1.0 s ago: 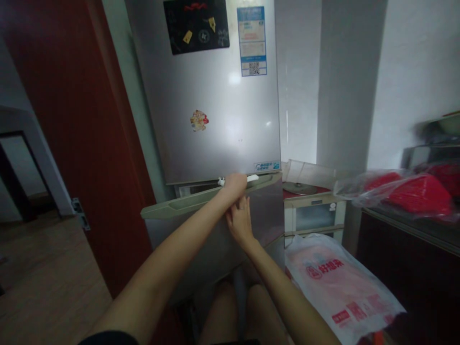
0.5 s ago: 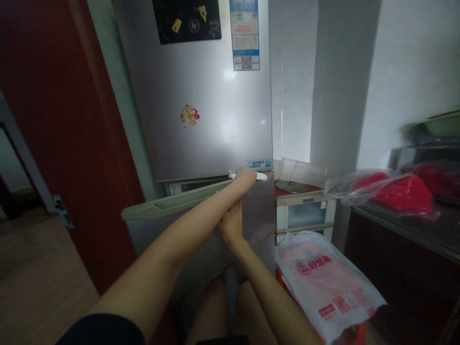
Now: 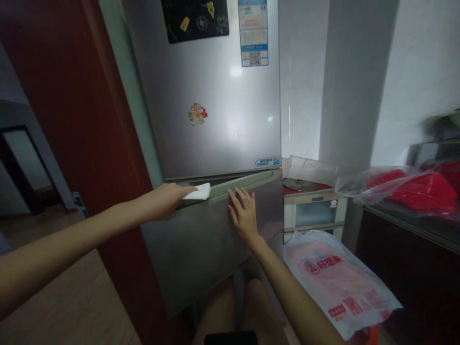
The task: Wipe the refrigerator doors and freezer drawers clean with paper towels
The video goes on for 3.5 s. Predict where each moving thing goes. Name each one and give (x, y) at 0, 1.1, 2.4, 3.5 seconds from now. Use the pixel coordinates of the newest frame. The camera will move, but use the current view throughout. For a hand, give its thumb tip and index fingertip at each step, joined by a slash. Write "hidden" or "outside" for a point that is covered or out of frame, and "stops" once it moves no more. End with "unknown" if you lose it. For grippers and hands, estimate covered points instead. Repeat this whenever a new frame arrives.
white paper towel: (195, 193) (244, 181) (191, 196) (141, 246)
silver middle refrigerator door: (218, 240) (214, 242) (212, 232) (214, 227)
left hand: (185, 198)/(199, 195) (244, 186)/(246, 185) (182, 201)/(195, 196) (139, 253)/(154, 251)
right hand: (231, 206)/(228, 191) (252, 202)/(247, 196) (259, 206)/(253, 206) (187, 226)/(178, 209)

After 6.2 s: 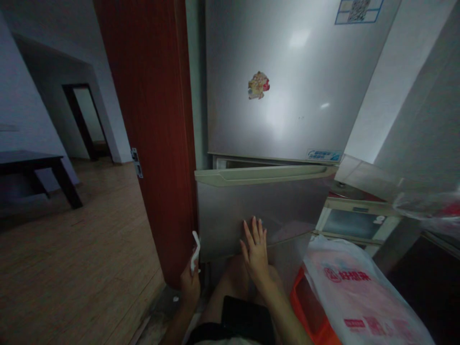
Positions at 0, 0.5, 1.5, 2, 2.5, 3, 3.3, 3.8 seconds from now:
white paper towel: (195, 251) (189, 242) (212, 254) (216, 254) (232, 245) (278, 272) (300, 289) (347, 272)
silver middle refrigerator door: (259, 210) (260, 203) (263, 194) stops
left hand: (198, 259)/(200, 261) (190, 248)/(193, 257) (208, 254)/(209, 250) (214, 254)/(213, 249) (230, 247)/(233, 247) (275, 275)/(280, 275) (293, 290)/(302, 287) (267, 286)/(272, 279)
right hand: (244, 240)/(245, 223) (241, 230)/(239, 215) (257, 219)/(251, 205) (258, 217)/(250, 203) (253, 270)/(247, 261) (291, 277)/(280, 267) (312, 294)/(302, 290) (358, 293)/(353, 279)

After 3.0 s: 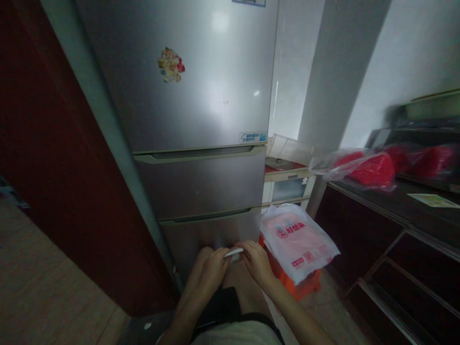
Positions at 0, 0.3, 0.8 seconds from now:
white paper towel: (234, 253) (254, 259) (289, 228)
left hand: (231, 258)/(235, 255) (248, 263)/(254, 257) (228, 269)/(231, 261)
right hand: (245, 253)/(235, 248) (264, 258)/(257, 258) (297, 240)/(293, 231)

